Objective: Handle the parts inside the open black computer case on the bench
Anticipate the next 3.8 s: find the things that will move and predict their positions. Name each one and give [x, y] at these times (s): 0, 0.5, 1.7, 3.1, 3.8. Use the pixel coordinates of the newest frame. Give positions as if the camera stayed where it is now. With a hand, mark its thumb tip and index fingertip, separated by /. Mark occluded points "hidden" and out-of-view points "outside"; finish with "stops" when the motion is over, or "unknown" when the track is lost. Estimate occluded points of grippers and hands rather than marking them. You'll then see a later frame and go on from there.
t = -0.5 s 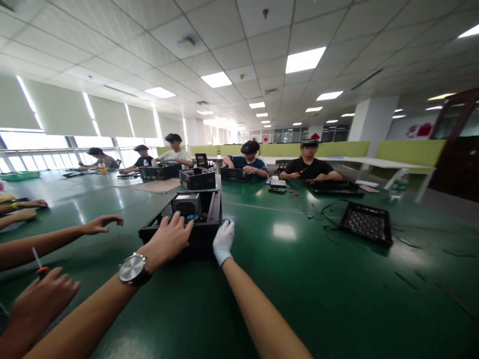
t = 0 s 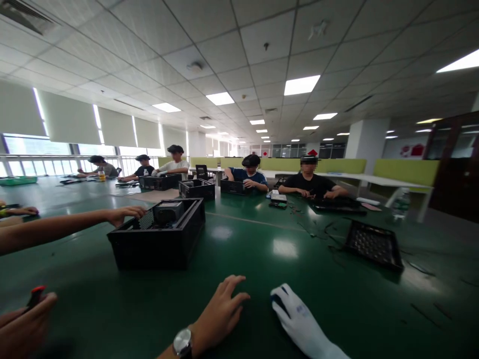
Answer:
open black computer case with teal fan: [234, 186] [234, 186] [234, 186] outside outside
left hand: [238, 308]/[250, 297] [250, 310]/[257, 306] [260, 322]/[270, 310] [276, 346]/[261, 338] [232, 340]/[250, 315]

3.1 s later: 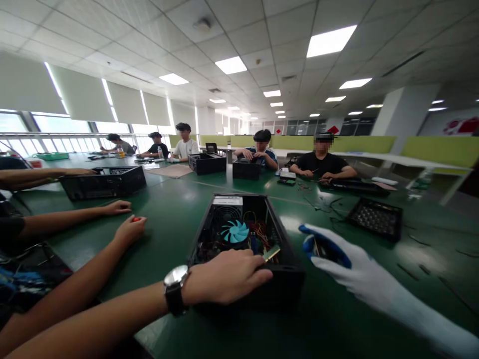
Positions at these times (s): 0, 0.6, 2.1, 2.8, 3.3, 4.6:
open black computer case with teal fan: [245, 249] [243, 276] [239, 280] [187, 199] [134, 215] [134, 215]
left hand: [270, 261]/[260, 261] [239, 266]/[254, 254] [259, 272]/[265, 249] [190, 207]/[193, 199] [256, 255]/[266, 247] [256, 256]/[267, 249]
right hand: [313, 261]/[304, 233] [265, 245]/[256, 238] [338, 301]/[331, 287] [220, 213]/[218, 214] [271, 265]/[263, 257] [268, 269]/[262, 258]

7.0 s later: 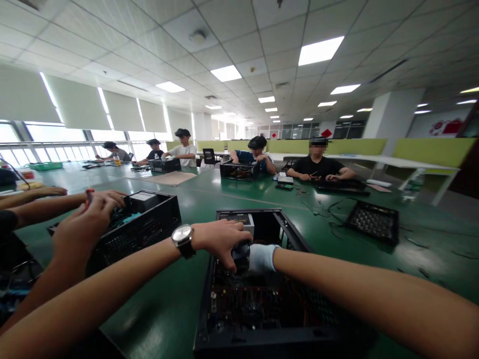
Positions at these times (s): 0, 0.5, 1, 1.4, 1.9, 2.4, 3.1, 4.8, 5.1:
open black computer case: [262, 289] [262, 289] [217, 242] [173, 206] stops
large open black computer case: [238, 172] [238, 172] [238, 172] [238, 172] [238, 172] [238, 172] [238, 172] [247, 196] [258, 213]
left hand: [233, 272]/[251, 243] [270, 288]/[279, 253] [201, 253]/[229, 246] [216, 243]/[223, 232] [251, 262]/[261, 256] [249, 266]/[259, 259] [250, 267]/[258, 261] [249, 198]/[244, 195] [261, 221]/[250, 222]

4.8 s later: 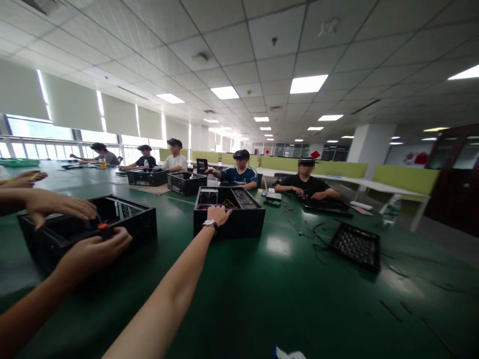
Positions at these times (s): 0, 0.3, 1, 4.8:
large open black computer case: [228, 211] [237, 230] [95, 248] [95, 248]
open black computer case: [187, 183] [187, 183] [187, 183] [245, 278]
left hand: [231, 213]/[226, 209] [239, 241]/[228, 240] [221, 320]/[245, 286] [255, 283]/[239, 292]

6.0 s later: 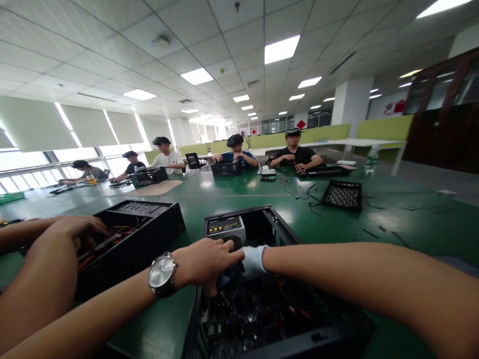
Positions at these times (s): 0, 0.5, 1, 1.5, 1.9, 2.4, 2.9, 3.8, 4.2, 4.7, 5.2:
open black computer case: [262, 294] [262, 294] [226, 263] [185, 221] [121, 245] stops
open black computer case with teal fan: [228, 168] [228, 168] [228, 168] [228, 168] [228, 168] [228, 168] [238, 192] [254, 251] [259, 282] stops
teal cooling fan: hidden hidden hidden hidden hidden hidden hidden [242, 238] [245, 260] [246, 268] [234, 248]
left hand: [211, 294]/[238, 260] [253, 289]/[261, 258] [215, 306]/[224, 282] [205, 249]/[213, 237] [251, 261]/[259, 256] [253, 254]/[258, 251] [248, 197]/[246, 190] [275, 298]/[266, 262] [250, 270]/[252, 254] [244, 288]/[261, 257] [238, 275]/[251, 239]

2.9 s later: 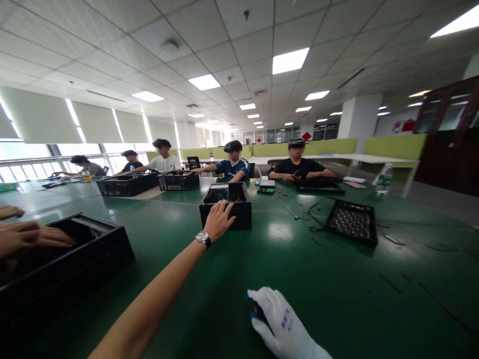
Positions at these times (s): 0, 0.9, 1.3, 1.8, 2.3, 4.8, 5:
open black computer case with teal fan: [226, 206] [213, 320] outside stops
open black computer case: [179, 181] [179, 181] [179, 181] [179, 181] [179, 181] [231, 208] [230, 208]
teal cooling fan: hidden [190, 305] [202, 329] [195, 354] [167, 332] hidden hidden
left hand: [233, 217]/[232, 206] outside/[226, 354] [208, 346]/[220, 311] outside/[228, 322] outside/[207, 304] [220, 209]/[218, 202] [236, 213]/[236, 204]
right hand: [257, 318]/[250, 294] [230, 325]/[224, 292] [240, 323]/[234, 303] [236, 306]/[229, 288] [198, 340]/[185, 328] unknown

